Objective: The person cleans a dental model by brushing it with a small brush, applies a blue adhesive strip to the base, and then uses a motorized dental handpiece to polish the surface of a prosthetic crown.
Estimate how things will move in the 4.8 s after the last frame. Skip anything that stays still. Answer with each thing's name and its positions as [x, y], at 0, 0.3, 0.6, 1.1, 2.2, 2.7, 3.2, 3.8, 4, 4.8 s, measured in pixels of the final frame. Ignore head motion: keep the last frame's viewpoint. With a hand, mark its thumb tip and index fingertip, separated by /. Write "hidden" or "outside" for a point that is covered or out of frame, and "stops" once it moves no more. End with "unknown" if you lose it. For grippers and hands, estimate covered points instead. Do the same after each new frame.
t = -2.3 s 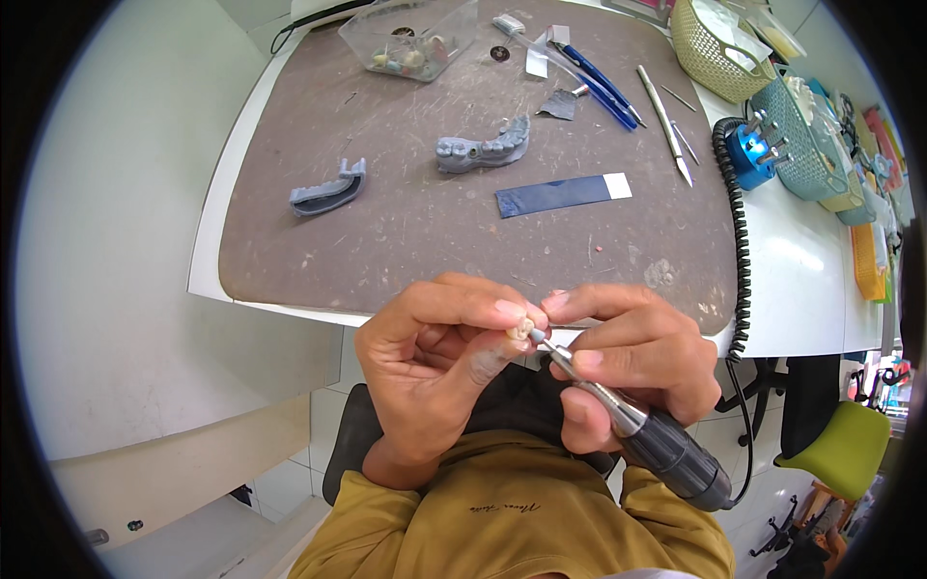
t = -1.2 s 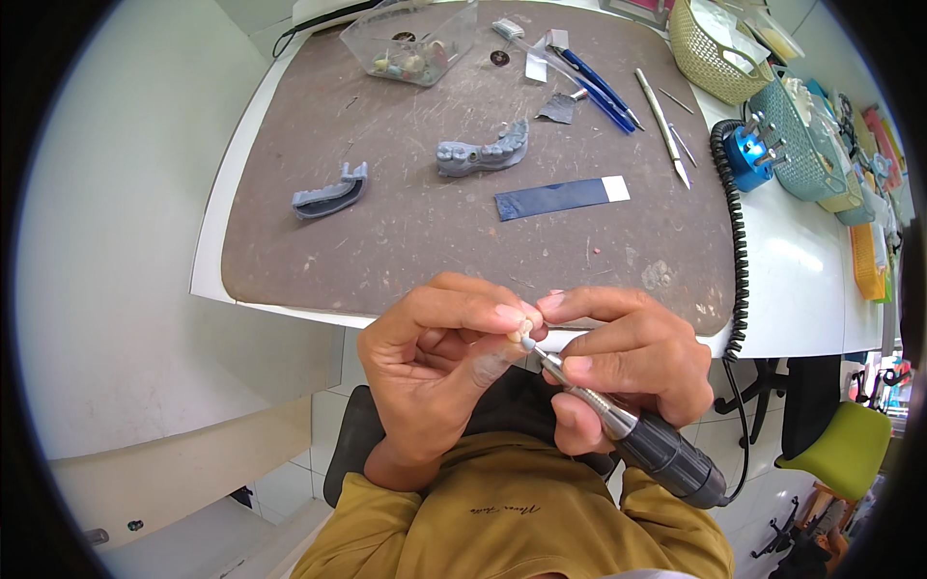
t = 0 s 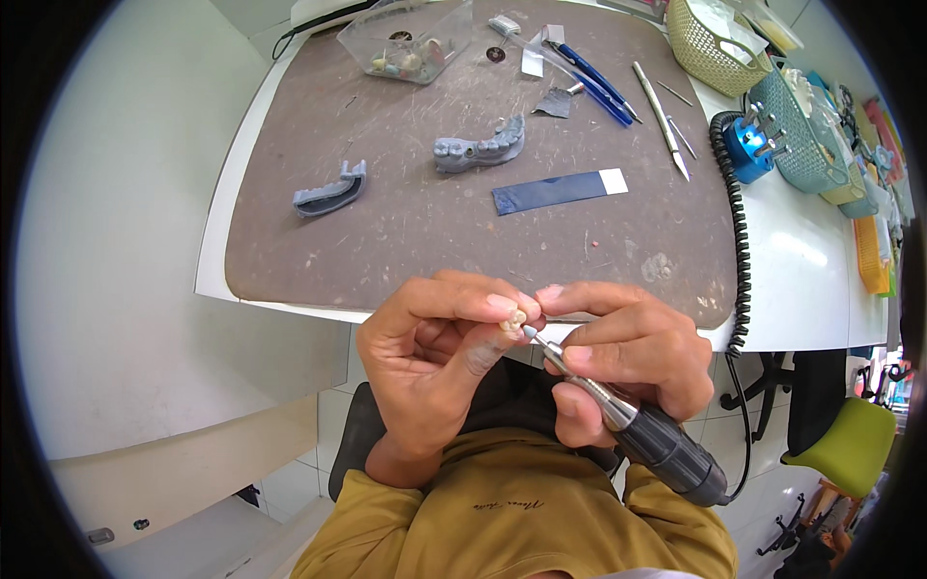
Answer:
small ivory dental crown: [513, 323] [515, 323] [515, 322] [515, 321] [514, 321] [513, 322] [514, 322] [514, 321] [509, 304] [513, 307]
left hand: [513, 329]/[490, 312] [516, 330]/[494, 314] [513, 329]/[494, 311] [511, 330]/[492, 311] [513, 332]/[492, 310] [513, 332]/[492, 310] [510, 332]/[493, 308] [511, 330]/[492, 303] [502, 319]/[481, 280] [502, 324]/[502, 292]

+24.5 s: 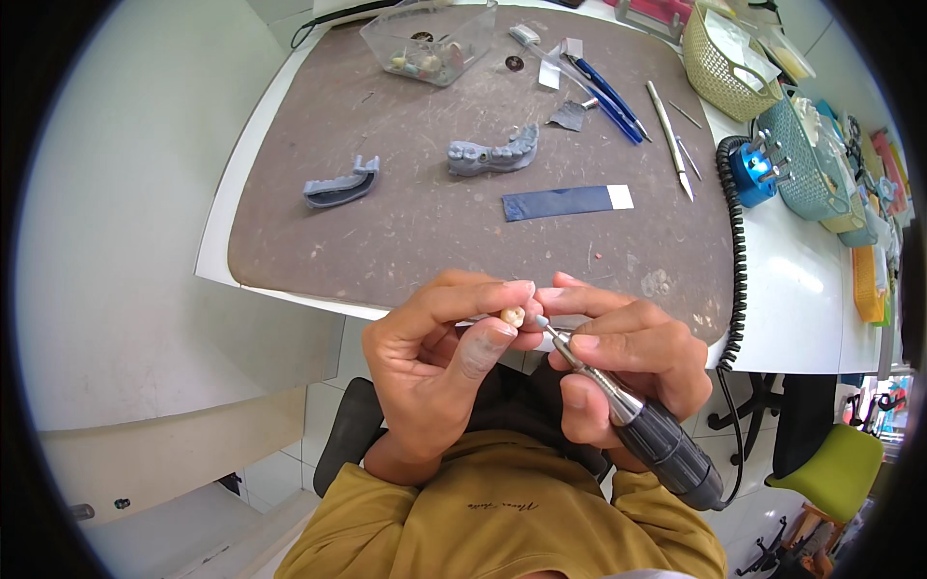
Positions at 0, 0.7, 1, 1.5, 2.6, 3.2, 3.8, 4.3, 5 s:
left hand: [503, 323]/[515, 290] [498, 327]/[508, 300] [496, 329]/[513, 304] [493, 328]/[508, 300] [518, 333]/[493, 310] [517, 337]/[492, 317] [521, 341]/[494, 319] [516, 336]/[500, 315] [519, 339]/[504, 320]
right hand: [535, 379]/[570, 342] [522, 383]/[552, 349] stops

